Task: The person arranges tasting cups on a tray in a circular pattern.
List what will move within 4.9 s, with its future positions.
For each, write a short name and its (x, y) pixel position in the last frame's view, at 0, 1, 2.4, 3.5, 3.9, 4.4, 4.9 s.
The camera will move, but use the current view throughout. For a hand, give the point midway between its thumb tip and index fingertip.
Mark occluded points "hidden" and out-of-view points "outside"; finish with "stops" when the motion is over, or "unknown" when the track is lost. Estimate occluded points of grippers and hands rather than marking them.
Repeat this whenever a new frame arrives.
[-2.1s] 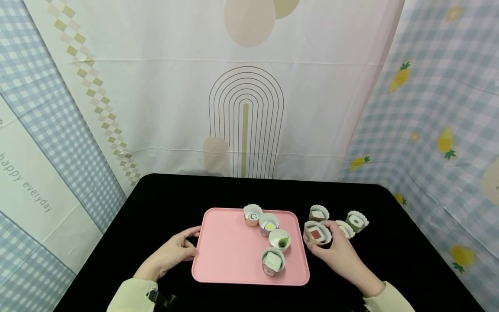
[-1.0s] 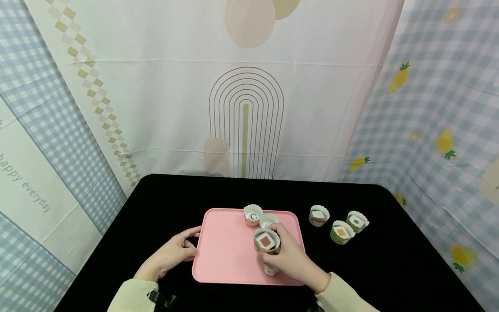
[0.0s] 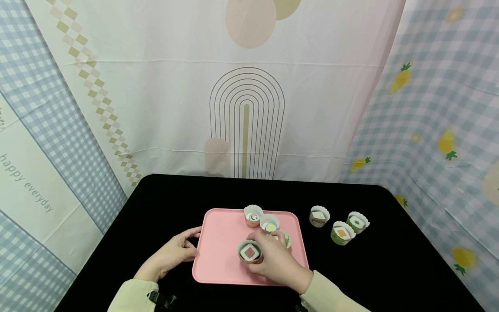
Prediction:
right hand: (247, 254) (248, 260) (276, 240) (346, 230) (351, 232) (342, 236) (340, 236)

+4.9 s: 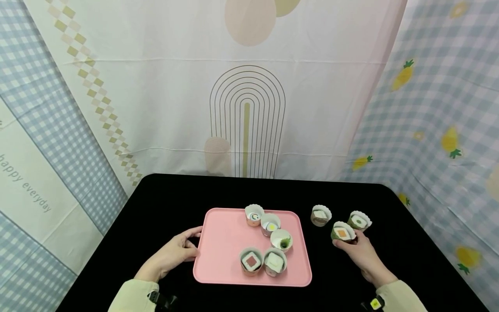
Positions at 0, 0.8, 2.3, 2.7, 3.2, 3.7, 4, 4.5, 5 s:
paper cup with orange-centered sushi: (343, 233) (342, 235) (305, 230) (289, 230) (264, 232) (246, 232) (243, 234) (239, 239) (238, 241)
right hand: (342, 236) (340, 237) (301, 228) (285, 227) (260, 231) (243, 231) (240, 233) (237, 240) (236, 242)

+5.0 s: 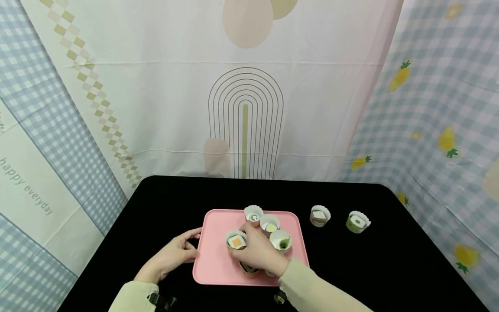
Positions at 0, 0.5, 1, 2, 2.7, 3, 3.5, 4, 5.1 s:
right hand: (235, 243) (232, 241) (231, 245) (286, 222) (329, 216) (328, 215) (323, 217) (319, 217) (319, 220)

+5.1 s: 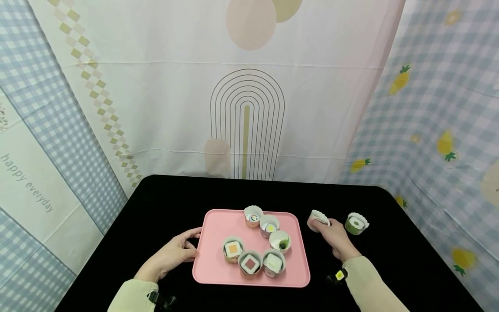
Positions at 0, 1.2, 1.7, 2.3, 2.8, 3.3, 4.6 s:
paper cup with white sushi: (317, 221) (290, 213) (265, 219) (242, 221) (237, 222) (235, 226) (229, 233)
right hand: (318, 221) (286, 213) (262, 221) (240, 222) (236, 223) (233, 225) (234, 229)

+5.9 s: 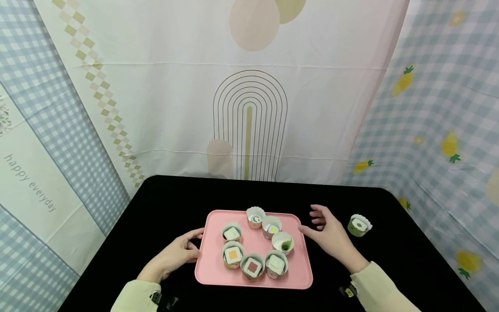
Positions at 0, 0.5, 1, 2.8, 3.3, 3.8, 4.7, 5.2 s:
green paper cup with green-centered sushi: (359, 225) (359, 225) (359, 225) hidden hidden hidden (268, 197) (240, 208)
right hand: (307, 215) (335, 213) (355, 211) unknown

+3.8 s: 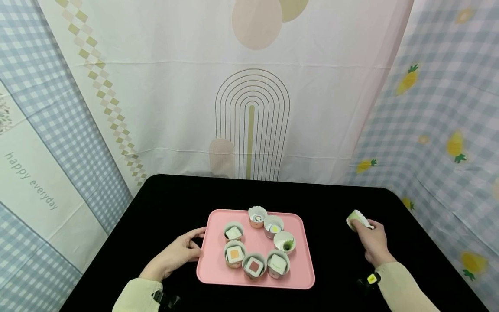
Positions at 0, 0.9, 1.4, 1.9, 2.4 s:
green paper cup with green-centered sushi: hidden (270, 197) (242, 207) (236, 211) (236, 213)

